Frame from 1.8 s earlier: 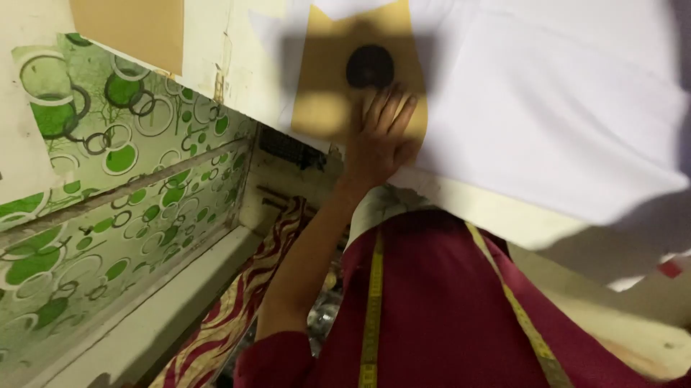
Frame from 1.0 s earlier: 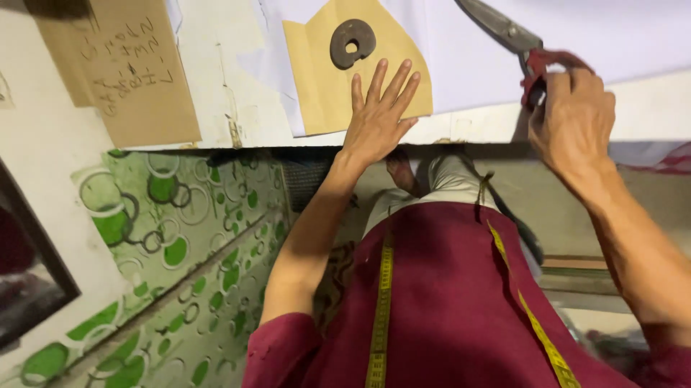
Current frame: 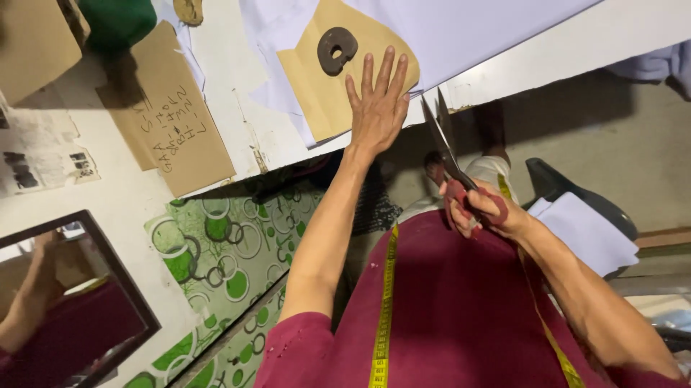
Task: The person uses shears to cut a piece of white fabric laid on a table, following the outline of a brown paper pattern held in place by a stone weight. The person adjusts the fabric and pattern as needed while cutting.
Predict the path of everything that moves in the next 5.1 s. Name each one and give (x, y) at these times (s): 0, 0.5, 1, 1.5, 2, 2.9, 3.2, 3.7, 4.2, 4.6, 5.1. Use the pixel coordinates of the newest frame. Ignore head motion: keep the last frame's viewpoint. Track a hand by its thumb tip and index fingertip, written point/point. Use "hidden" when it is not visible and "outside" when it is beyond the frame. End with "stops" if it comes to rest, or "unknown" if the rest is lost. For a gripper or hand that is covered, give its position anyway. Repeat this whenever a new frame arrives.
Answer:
red-handled tailor's shears: (451, 164) (443, 145) (434, 132) (429, 114) (427, 105) (438, 111) (472, 150) (451, 139) (440, 124) (440, 123) (433, 106)
left hand: (407, 94)/(404, 58) (411, 96)/(403, 58) (412, 99)/(401, 60) (413, 98)/(398, 58) (411, 99)/(395, 58) (409, 97)/(394, 58) (409, 99)/(392, 60) (405, 97)/(394, 60) (408, 94)/(392, 58) (407, 93)/(390, 56) (406, 90)/(387, 54)
right hand: (470, 195)/(442, 196) (467, 166)/(429, 176) (452, 162)/(425, 167) (448, 145)/(419, 153) (444, 128)/(431, 151) (443, 144)/(439, 153) (471, 191)/(471, 182) (446, 175)/(452, 171) (431, 161)/(448, 160) (430, 162)/(445, 160) (424, 148)/(440, 146)

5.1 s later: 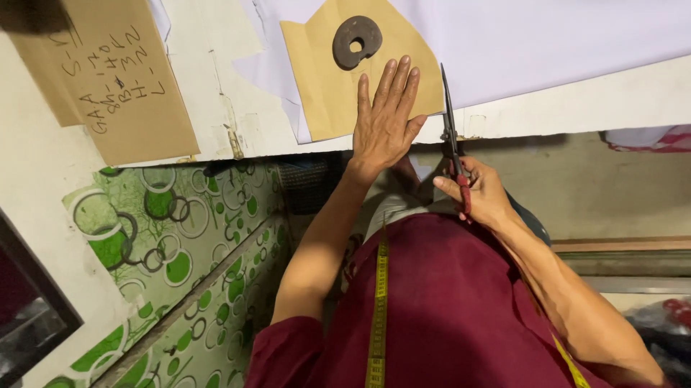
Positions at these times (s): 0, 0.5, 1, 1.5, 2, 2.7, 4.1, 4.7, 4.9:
red-handled tailor's shears: (451, 138) (451, 123) (450, 110) (452, 112) (489, 147) (466, 133) (458, 106) (456, 102) (450, 91)
left hand: (425, 113)/(416, 70) (421, 111)/(412, 69) (413, 81)/(409, 49) (413, 85)/(409, 54) (425, 109)/(419, 63) (414, 97)/(420, 61) (408, 98)/(409, 60) stops
right hand: (434, 179)/(448, 178) (439, 165)/(457, 164) (436, 150)/(448, 146) (440, 153)/(451, 149) (499, 188)/(485, 187) (477, 174)/(463, 175) (449, 146)/(462, 144) (450, 144)/(465, 143) (444, 135)/(458, 130)

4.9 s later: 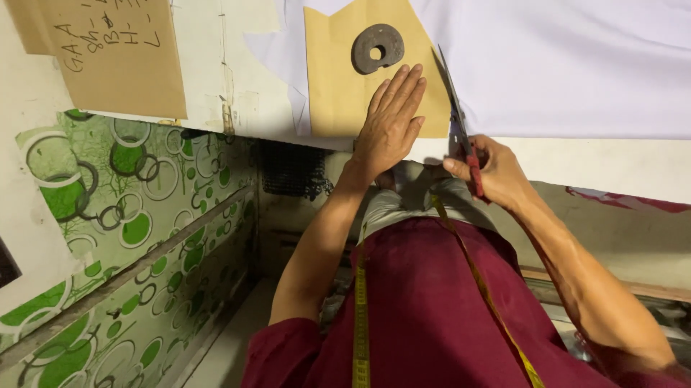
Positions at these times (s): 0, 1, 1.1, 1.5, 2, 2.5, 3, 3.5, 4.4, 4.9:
red-handled tailor's shears: (459, 122) (491, 175) (485, 173) (479, 164) (471, 148) (469, 117) (464, 118) (457, 100) (449, 83) (440, 71)
right hand: (444, 163)/(457, 159) (508, 223)/(477, 213) (501, 220)/(471, 211) (491, 205)/(468, 204) (481, 184)/(470, 192) (466, 159)/(472, 159) (458, 157)/(468, 151) (453, 145)/(464, 138) (444, 133)/(458, 128) (430, 122)/(448, 118)

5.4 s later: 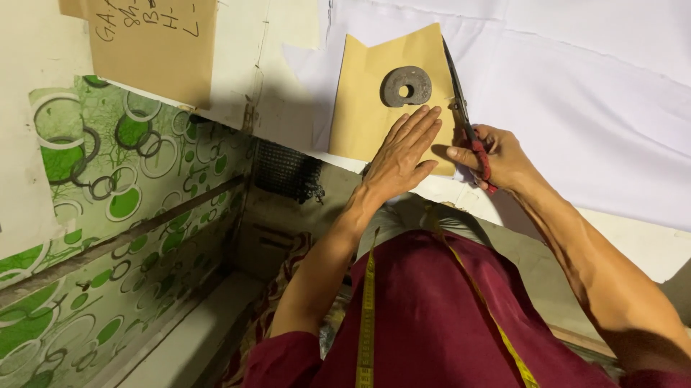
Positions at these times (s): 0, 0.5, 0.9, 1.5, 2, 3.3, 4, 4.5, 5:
red-handled tailor's shears: (461, 110) (457, 101) (453, 89) (466, 92) (498, 111) (467, 219) (466, 189) (469, 188) (468, 175)
left hand: (438, 163)/(442, 122) (437, 163)/(442, 123) (437, 164)/(440, 129) (437, 167)/(444, 127) (437, 167)/(442, 127) (418, 164)/(448, 132) (432, 159)/(447, 131) (431, 156)/(445, 128) (429, 154)/(445, 126)
right hand: (445, 151)/(461, 152) (438, 141)/(456, 145) (435, 133)/(449, 136) (449, 136)/(467, 138) (480, 149)/(496, 154) (466, 256)/(454, 255) (449, 220)/(454, 222) (448, 220)/(460, 226) (448, 209)/(462, 214)

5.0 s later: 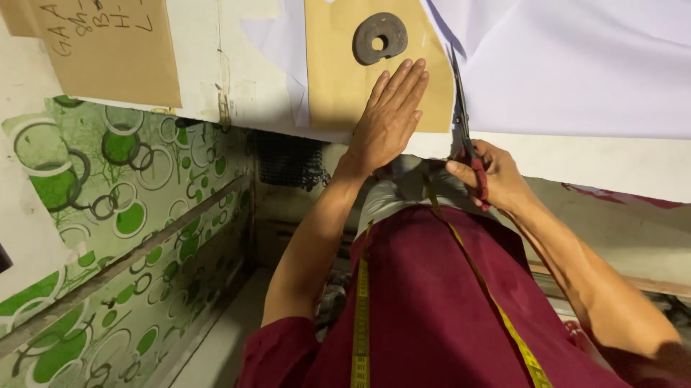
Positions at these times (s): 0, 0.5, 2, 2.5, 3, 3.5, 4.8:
red-handled tailor's shears: (462, 123) (470, 110) (460, 84) (458, 77) (454, 68) (449, 61) (440, 42)
right hand: (446, 164)/(462, 167) (460, 158)/(478, 157) (449, 133)/(463, 130) (451, 131)/(468, 128) (447, 121)/(464, 118) (438, 113)/(458, 112) (426, 93)/(447, 93)

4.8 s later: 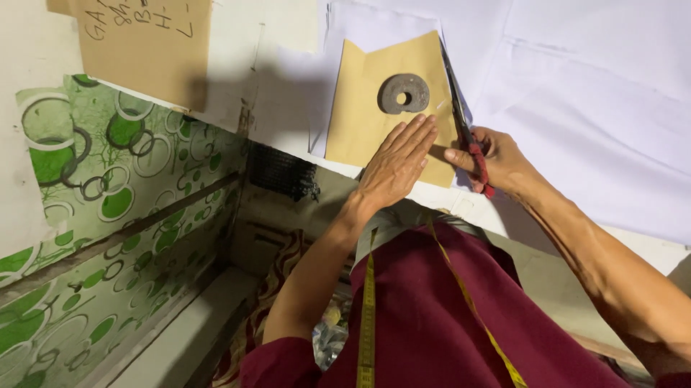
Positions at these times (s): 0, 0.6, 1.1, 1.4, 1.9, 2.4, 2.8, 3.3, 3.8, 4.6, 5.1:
red-handled tailor's shears: (460, 113) (457, 102) (452, 92) (451, 85) (451, 82) (450, 75) (449, 72) (447, 63) (467, 61) (520, 99) (543, 153)
right hand: (439, 153)/(457, 156) (436, 144)/(457, 147) (428, 136)/(452, 139) (426, 122)/(449, 130) (429, 115)/(449, 128) (427, 116)/(453, 122) (426, 109)/(449, 115) (423, 99)/(450, 107) (462, 94)/(492, 110) (515, 148)/(537, 143) (543, 194)/(578, 195)

